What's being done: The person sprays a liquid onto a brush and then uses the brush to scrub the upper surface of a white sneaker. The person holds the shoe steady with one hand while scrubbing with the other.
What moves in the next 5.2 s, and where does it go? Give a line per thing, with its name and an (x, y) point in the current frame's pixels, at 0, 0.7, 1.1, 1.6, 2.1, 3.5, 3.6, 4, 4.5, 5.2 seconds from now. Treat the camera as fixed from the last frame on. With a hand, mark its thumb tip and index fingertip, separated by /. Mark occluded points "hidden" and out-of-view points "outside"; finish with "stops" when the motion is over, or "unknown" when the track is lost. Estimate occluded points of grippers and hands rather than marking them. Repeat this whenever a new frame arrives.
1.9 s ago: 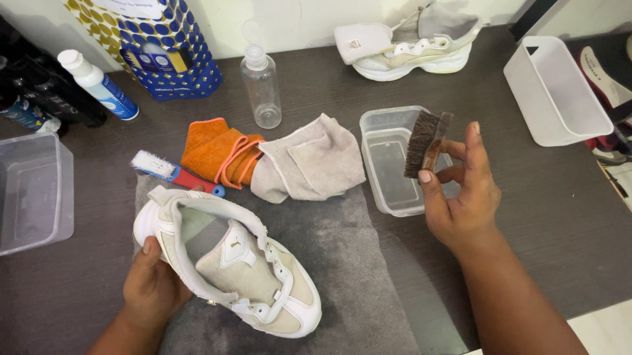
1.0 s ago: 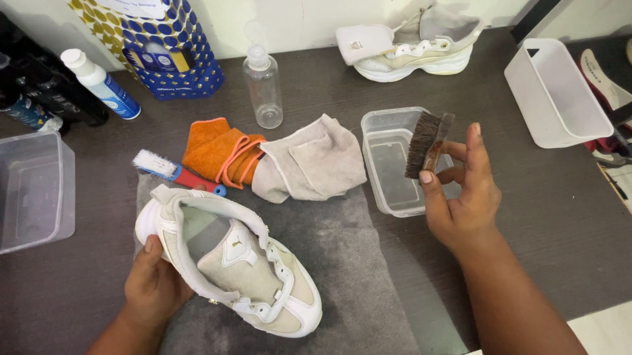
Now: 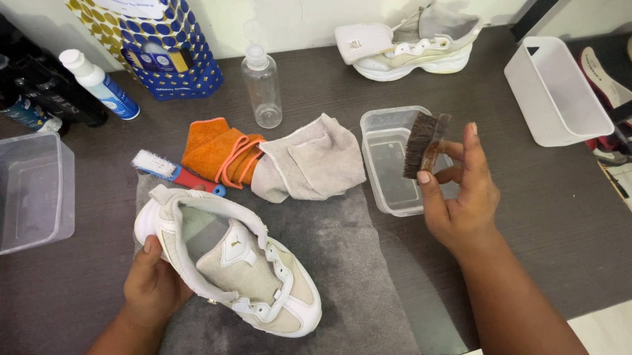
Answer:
white and beige sneaker: (229, 260) (227, 266) (229, 267) (234, 263) (240, 262) (239, 240) (236, 239) (214, 226) (202, 238) (208, 242)
wooden brush with dark bristles: (426, 145) (427, 144) (429, 147) (429, 147) (430, 146) (424, 197) (377, 232) (281, 285) (288, 283) (286, 248)
left hand: (154, 236)/(196, 195) (136, 242)/(195, 194) (127, 224)/(204, 194) (171, 251)/(197, 203) (187, 261)/(197, 205) (181, 229)/(212, 197) (172, 220)/(208, 190) (148, 211)/(199, 182) (139, 234)/(180, 187) (167, 261)/(199, 206)
right hand: (423, 171)/(473, 129) (425, 172)/(476, 127) (425, 171)/(476, 128) (428, 171)/(476, 130) (429, 171)/(479, 127) (425, 211)/(439, 178) (405, 233)/(375, 205) (317, 272)/(287, 262) (302, 349)/(286, 254) (289, 321)/(288, 218)

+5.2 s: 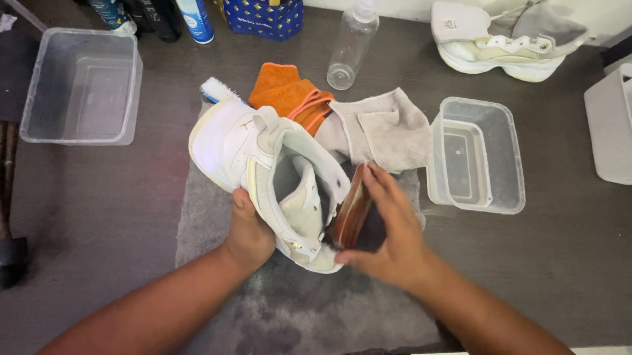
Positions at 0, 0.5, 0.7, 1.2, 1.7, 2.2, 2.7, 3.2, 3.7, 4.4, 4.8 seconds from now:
white and beige sneaker: (276, 183) (274, 175) (276, 177) (276, 177) (273, 173) (277, 179) (275, 180) (277, 179) (279, 180) (283, 176) (276, 168)
wooden brush with dark bristles: (351, 209) (331, 259) (341, 220) (340, 227) (329, 253) (354, 200) (338, 259) (338, 238) (349, 219) (351, 201) (335, 233)
left hand: (239, 190)/(272, 146) (236, 183)/(265, 144) (235, 179)/(267, 139) (235, 177)/(267, 139) (235, 174)/(263, 133) (236, 174)/(265, 135) (233, 175)/(266, 137) (234, 172)/(273, 136) (237, 171)/(269, 135) (236, 167)/(271, 138) (231, 168)/(279, 138)
right hand: (336, 279)/(362, 181) (328, 317)/(337, 221) (330, 279)/(359, 183) (335, 291)/(354, 200) (333, 307)/(342, 211) (340, 276)/(360, 182) (343, 313)/(339, 227) (339, 289)/(347, 209) (338, 290)/(356, 200) (335, 266)/(361, 177) (333, 288)/(350, 195)

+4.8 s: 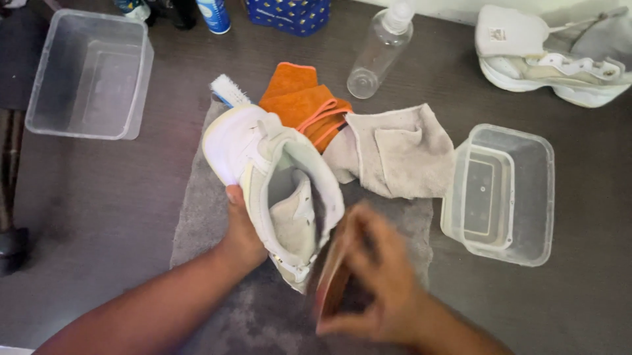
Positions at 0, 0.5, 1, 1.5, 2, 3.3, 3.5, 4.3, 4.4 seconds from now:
wooden brush with dark bristles: (333, 268) (356, 241) (324, 292) (352, 243) (343, 269) (357, 235) (337, 279) (334, 267) (325, 293)
left hand: (228, 194)/(287, 156) (230, 186)/(282, 154) (228, 184)/(274, 148) (235, 185)/(284, 146) (235, 187)/(284, 145) (235, 182)/(282, 142) (232, 181)/(275, 141) (226, 189)/(278, 141) (227, 188)/(277, 138)
right hand: (324, 322)/(353, 233) (333, 309)/(362, 225) (318, 344)/(326, 264) (332, 302)/(357, 227) (337, 326)/(349, 252) (334, 295)/(357, 221) (327, 329)/(337, 259) (324, 320)/(341, 241) outside/(316, 282)

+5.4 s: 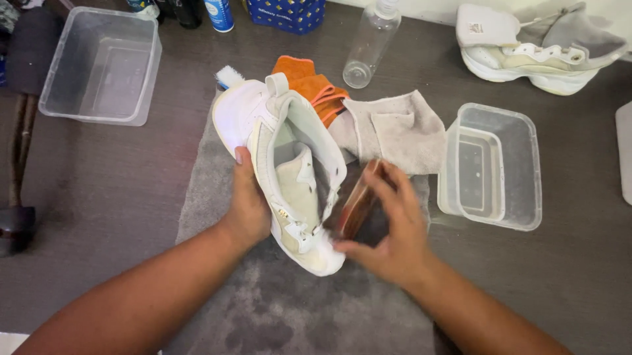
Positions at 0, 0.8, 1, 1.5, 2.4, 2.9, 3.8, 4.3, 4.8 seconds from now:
wooden brush with dark bristles: (355, 202) (333, 257) (336, 239) (347, 222) (344, 226) (329, 250) (335, 242) (345, 223) (366, 197)
left hand: (239, 149)/(283, 115) (242, 148)/(289, 118) (241, 148)/(293, 118) (244, 147)/(288, 118) (244, 148)/(291, 121) (243, 149)/(290, 124) (243, 149)/(294, 132) (244, 153)/(288, 127) (243, 151)/(285, 116)
right hand: (334, 273)/(360, 189) (331, 313)/(337, 231) (332, 301)/(348, 212) (336, 291)/(352, 202) (336, 293)/(353, 204) (325, 308)/(339, 217) (327, 297)/(344, 207) (333, 274)/(359, 192) (340, 259)/(371, 181)

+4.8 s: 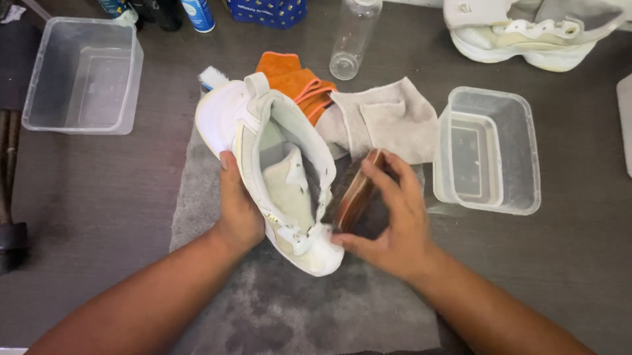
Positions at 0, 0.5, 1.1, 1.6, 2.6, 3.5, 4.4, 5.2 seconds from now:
wooden brush with dark bristles: (355, 192) (335, 244) (322, 257) (331, 243) (328, 255) (323, 249) (337, 228) (326, 252)
left hand: (223, 154)/(266, 115) (224, 152)/(270, 117) (222, 151)/(270, 116) (224, 152)/(273, 120) (225, 150)/(272, 116) (227, 152)/(272, 122) (230, 153)/(273, 121) (227, 154)/(278, 125)
right hand: (333, 257)/(358, 176) (326, 291)/(340, 212) (317, 308)/(322, 236) (328, 297)/(340, 208) (331, 306)/(328, 227) (326, 298)/(327, 221) (332, 286)/(341, 204) (324, 306)/(327, 219)

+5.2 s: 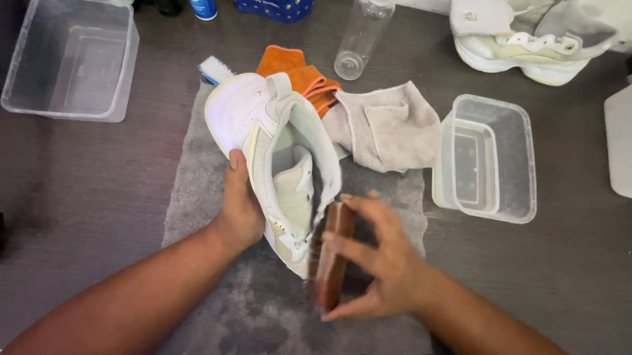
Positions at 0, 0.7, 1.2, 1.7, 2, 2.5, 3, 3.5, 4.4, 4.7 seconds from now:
white and beige sneaker: (278, 169) (278, 177) (266, 173) (262, 174) (255, 169) (264, 173) (263, 170) (260, 168) (263, 171) (265, 173)
wooden brush with dark bristles: (331, 256) (353, 213) (329, 259) (335, 241) (331, 249) (357, 199) (339, 235) (323, 267) (325, 270) (337, 243)
left hand: (235, 152)/(286, 124) (232, 156)/(289, 129) (229, 172)/(280, 139) (222, 178)/(254, 132) (219, 178)/(245, 128) (223, 177)/(254, 130) (222, 177)/(265, 133) (224, 174)/(263, 128) (220, 181)/(278, 141) (219, 177)/(269, 129)
right hand: (326, 310)/(334, 223) (335, 281)/(351, 204) (324, 319)/(331, 235) (324, 283)/(345, 204) (321, 291)/(343, 208) (335, 258)/(363, 180) (328, 291)/(343, 213) (318, 315)/(332, 236) (326, 320)/(329, 235) (329, 284)/(347, 198)

